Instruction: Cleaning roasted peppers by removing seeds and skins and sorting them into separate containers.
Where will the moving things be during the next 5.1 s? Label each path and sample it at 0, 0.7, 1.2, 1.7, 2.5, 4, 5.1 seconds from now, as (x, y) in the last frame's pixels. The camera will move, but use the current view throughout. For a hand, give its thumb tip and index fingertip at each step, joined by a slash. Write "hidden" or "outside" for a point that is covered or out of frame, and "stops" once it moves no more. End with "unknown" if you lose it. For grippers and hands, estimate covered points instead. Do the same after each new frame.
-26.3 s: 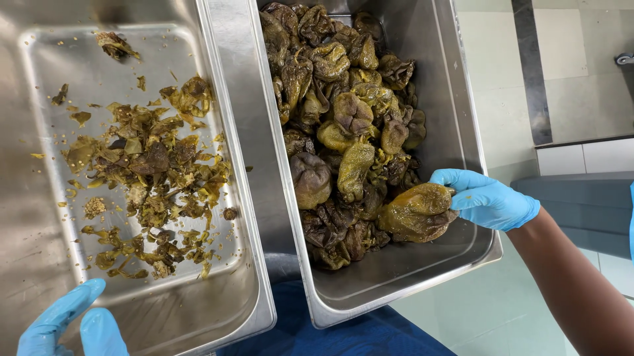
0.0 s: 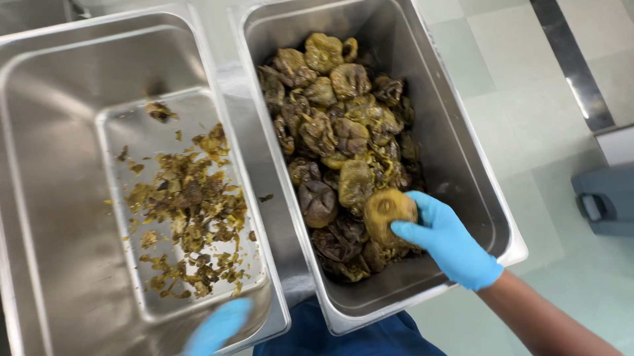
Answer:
whole olive-brown roasted pepper: (389, 217) (298, 277) (205, 311) (152, 353) (135, 350) (102, 344) (145, 319)
left hand: outside/(245, 333) (258, 287)/(283, 262) (183, 312)/(203, 284) (119, 353)/(165, 316) outside/(140, 316) outside/(94, 322) (134, 344)/(139, 297)
right hand: (394, 227)/(386, 208) (360, 281)/(360, 260) (239, 329)/(237, 292) outside/(139, 344) outside/(140, 325) (163, 327)/(144, 295) (171, 329)/(159, 306)

